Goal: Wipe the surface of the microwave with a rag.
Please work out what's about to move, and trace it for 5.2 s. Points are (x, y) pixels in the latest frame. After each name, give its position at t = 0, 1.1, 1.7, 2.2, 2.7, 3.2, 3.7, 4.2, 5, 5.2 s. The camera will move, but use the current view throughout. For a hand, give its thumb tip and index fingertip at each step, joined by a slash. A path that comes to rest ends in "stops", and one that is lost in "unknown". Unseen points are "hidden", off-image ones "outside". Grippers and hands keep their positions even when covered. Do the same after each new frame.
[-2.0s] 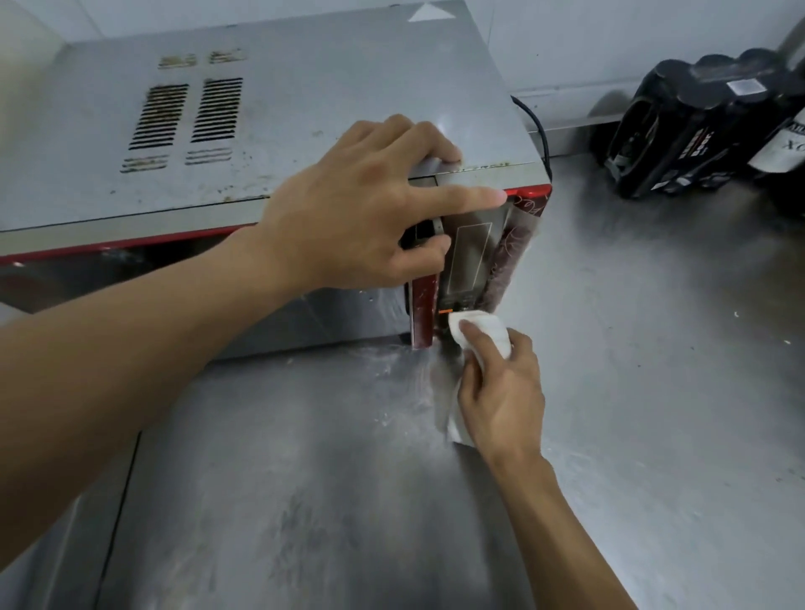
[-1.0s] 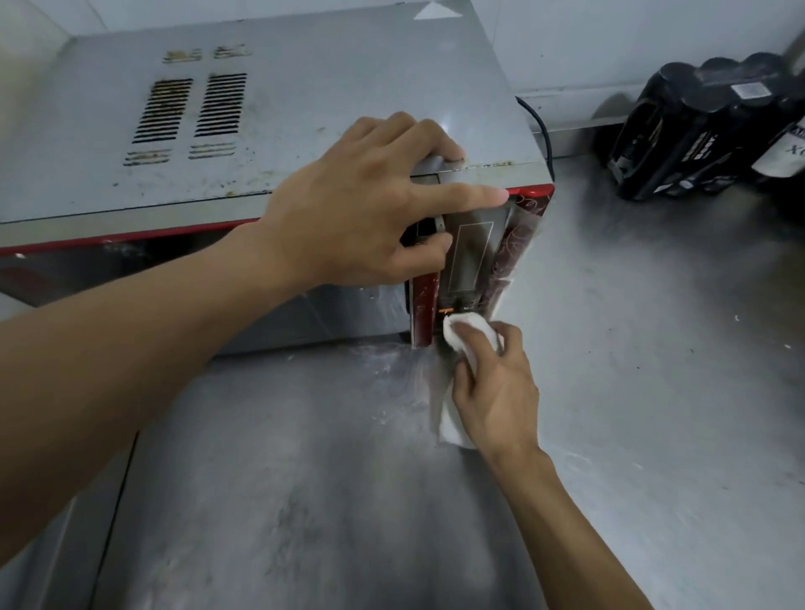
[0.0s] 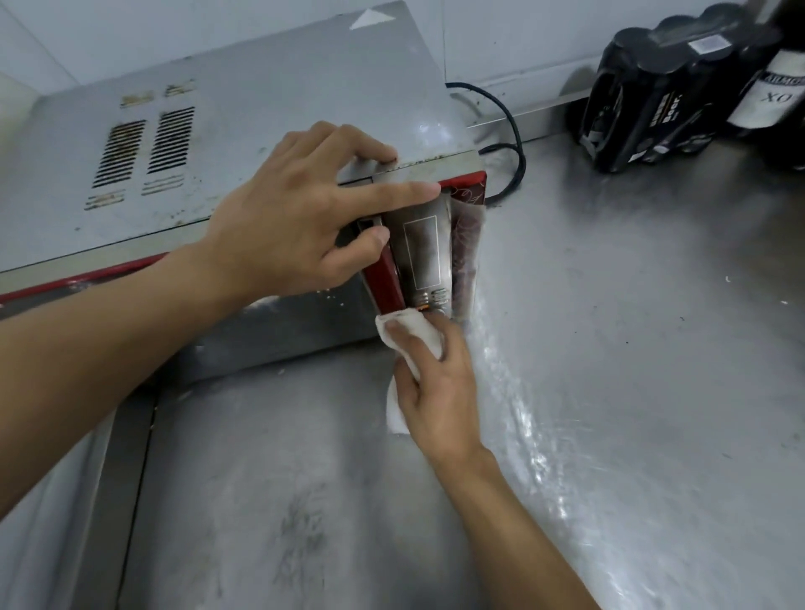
white rag: (407, 352) (436, 292) (434, 279) (399, 299) (390, 309) (394, 332) (397, 367) (303, 308) (291, 315) (304, 319)
left hand: (384, 219)/(422, 178) (384, 221)/(422, 176) (384, 220)/(422, 175) (385, 220)/(421, 177) (385, 219)/(420, 174) (385, 217)/(421, 171) (232, 188)/(283, 166) (198, 248)/(238, 216) (204, 251)/(248, 220) (205, 252)/(247, 221)
right hand: (405, 357)/(389, 318) (432, 285)/(439, 245) (432, 276)/(438, 242) (353, 321)/(369, 289) (357, 320)/(380, 297) (385, 338)/(389, 312) (395, 379)/(383, 347) (281, 317)/(288, 289) (296, 315)/(296, 286) (307, 315)/(308, 291)

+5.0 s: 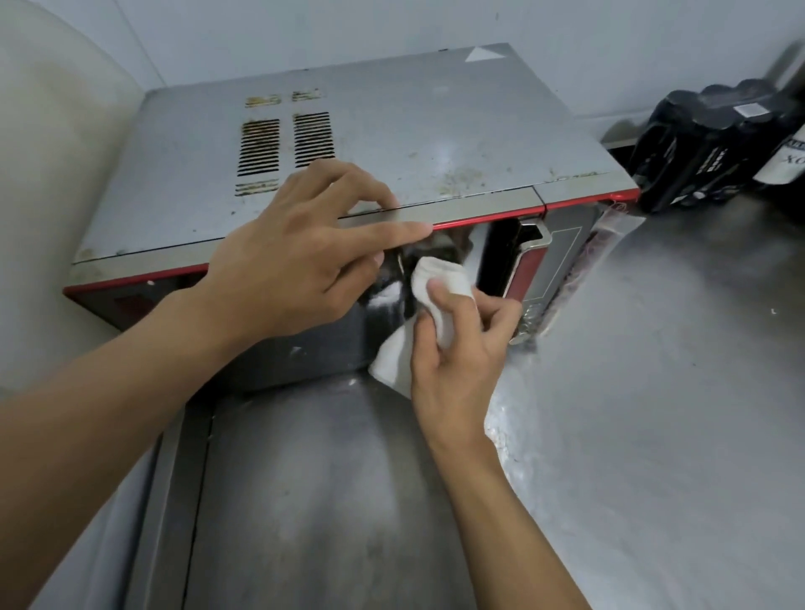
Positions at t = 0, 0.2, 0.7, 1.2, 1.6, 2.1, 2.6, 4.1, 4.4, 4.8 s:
white rag: (425, 314) (425, 321) (426, 327) (426, 347) (411, 363) (389, 308) (425, 294) (402, 287) (421, 333) (434, 301)
left hand: (375, 242)/(417, 216) (373, 243)/(417, 216) (375, 240)/(414, 217) (379, 244)/(413, 215) (372, 244)/(408, 217) (448, 386)/(418, 313) (468, 306)/(398, 274) (402, 316)/(414, 276) (428, 360)/(445, 332) (448, 322)/(450, 286)
right hand: (428, 315)/(435, 285) (426, 318)/(433, 294) (444, 308)/(458, 291) (411, 364)/(435, 331) (411, 372)/(411, 340) (419, 347)/(396, 314) (452, 248)/(414, 215) (464, 230)/(414, 216) stops

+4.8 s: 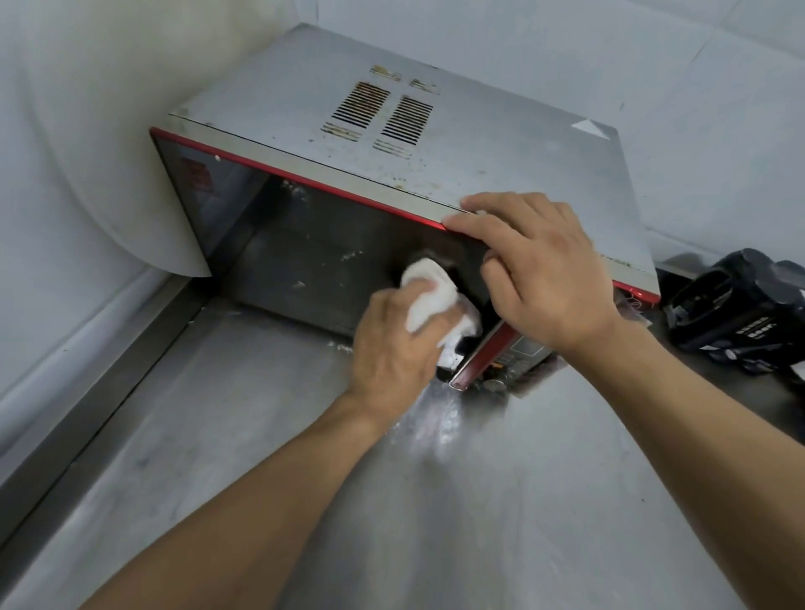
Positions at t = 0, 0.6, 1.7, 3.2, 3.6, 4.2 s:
white rag: (435, 306) (326, 385) (394, 409) (388, 400) (410, 447) (421, 434)
left hand: (438, 332)/(454, 298) (331, 366)/(328, 344) (434, 413)/(435, 396) (416, 392)/(400, 366) (431, 469)/(440, 430) (450, 452)/(477, 421)

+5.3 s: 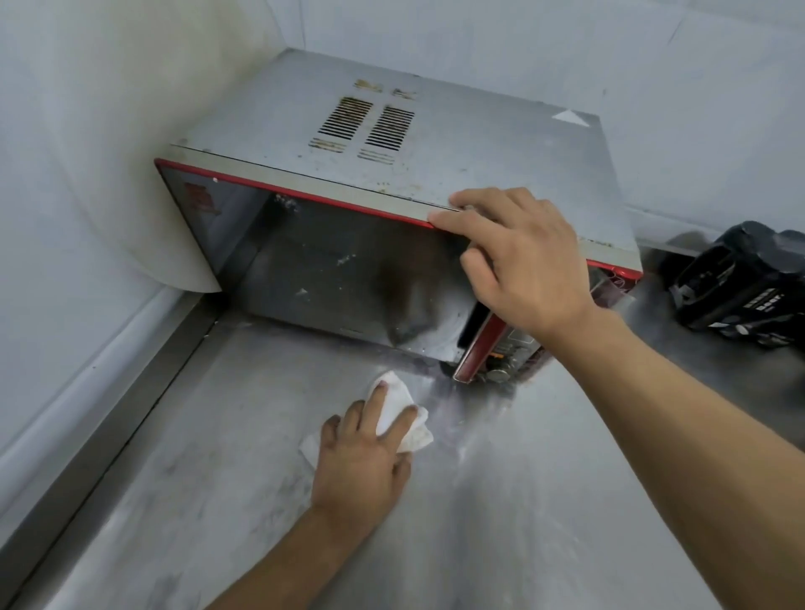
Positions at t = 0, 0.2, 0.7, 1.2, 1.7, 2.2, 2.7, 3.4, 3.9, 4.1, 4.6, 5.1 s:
white rag: (381, 418) (379, 395) (376, 398) (403, 378) (370, 399) (408, 425) (388, 388) (385, 391) (388, 386) (391, 386) (394, 369) (415, 340)
left hand: (404, 463)/(410, 418) (400, 405)/(408, 378) (396, 416)/(405, 394) (435, 412)/(435, 380) (389, 388)/(390, 359) (434, 430)/(441, 403) (398, 405)/(408, 371) (399, 421)/(412, 380) (414, 385)/(423, 351) (407, 400)/(420, 365) (402, 378)/(422, 346) (422, 362)/(439, 335)

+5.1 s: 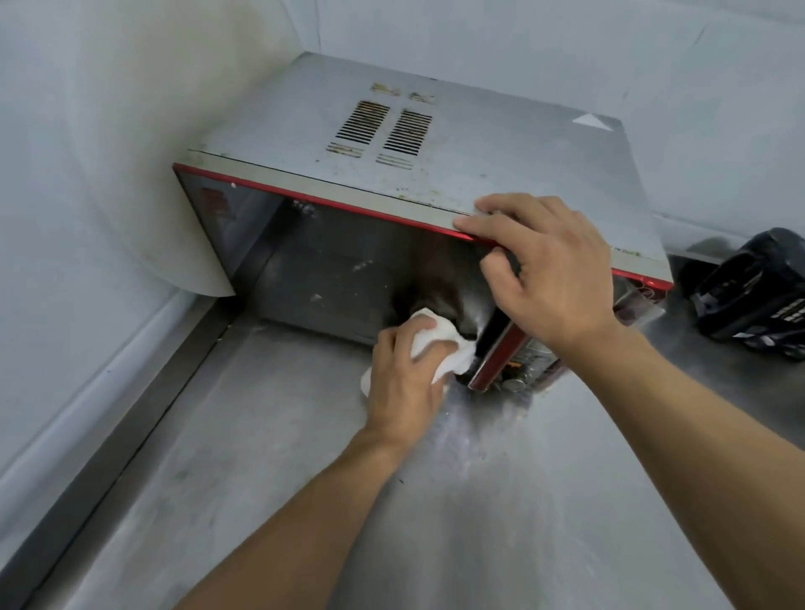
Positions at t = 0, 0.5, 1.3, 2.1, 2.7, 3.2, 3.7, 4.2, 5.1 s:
white rag: (430, 348) (364, 302) (324, 297) (263, 233) (287, 258) (321, 335) (328, 384) (374, 287) (375, 405)
left hand: (437, 370)/(456, 343) (382, 310)/(375, 285) (338, 304)/(324, 279) (278, 224)/(260, 214) (301, 262)/(286, 248) (325, 340)/(322, 321) (321, 356)/(327, 349) (397, 287)/(379, 271) (396, 372)/(396, 357)

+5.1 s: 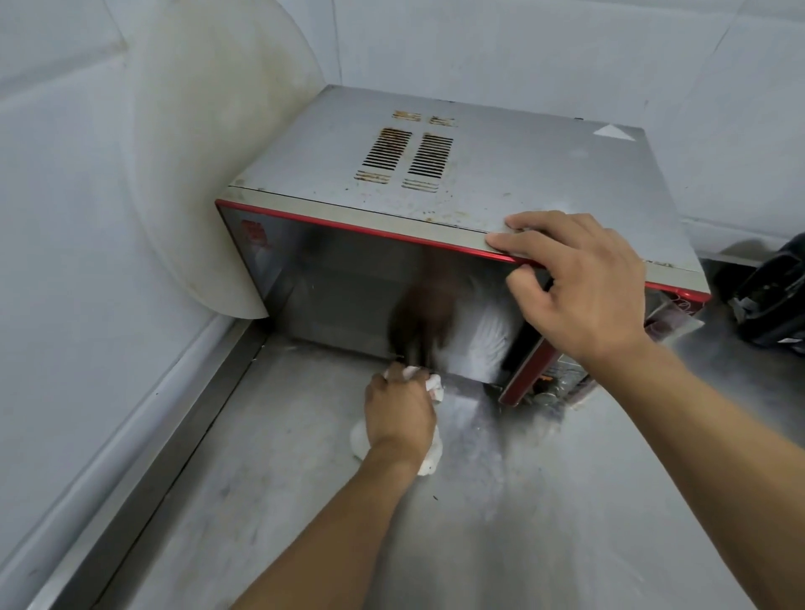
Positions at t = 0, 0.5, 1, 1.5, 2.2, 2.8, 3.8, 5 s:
white rag: (405, 421) (412, 421) (423, 425) (460, 472) (477, 456) (489, 501) (472, 319) (462, 421)
left hand: (425, 388)/(424, 373) (450, 417)/(454, 387) (461, 415)/(459, 398) (488, 508)/(497, 460) (521, 476)/(513, 431) (514, 533)/(525, 490) (502, 333)/(497, 315) (467, 395)/(465, 375)

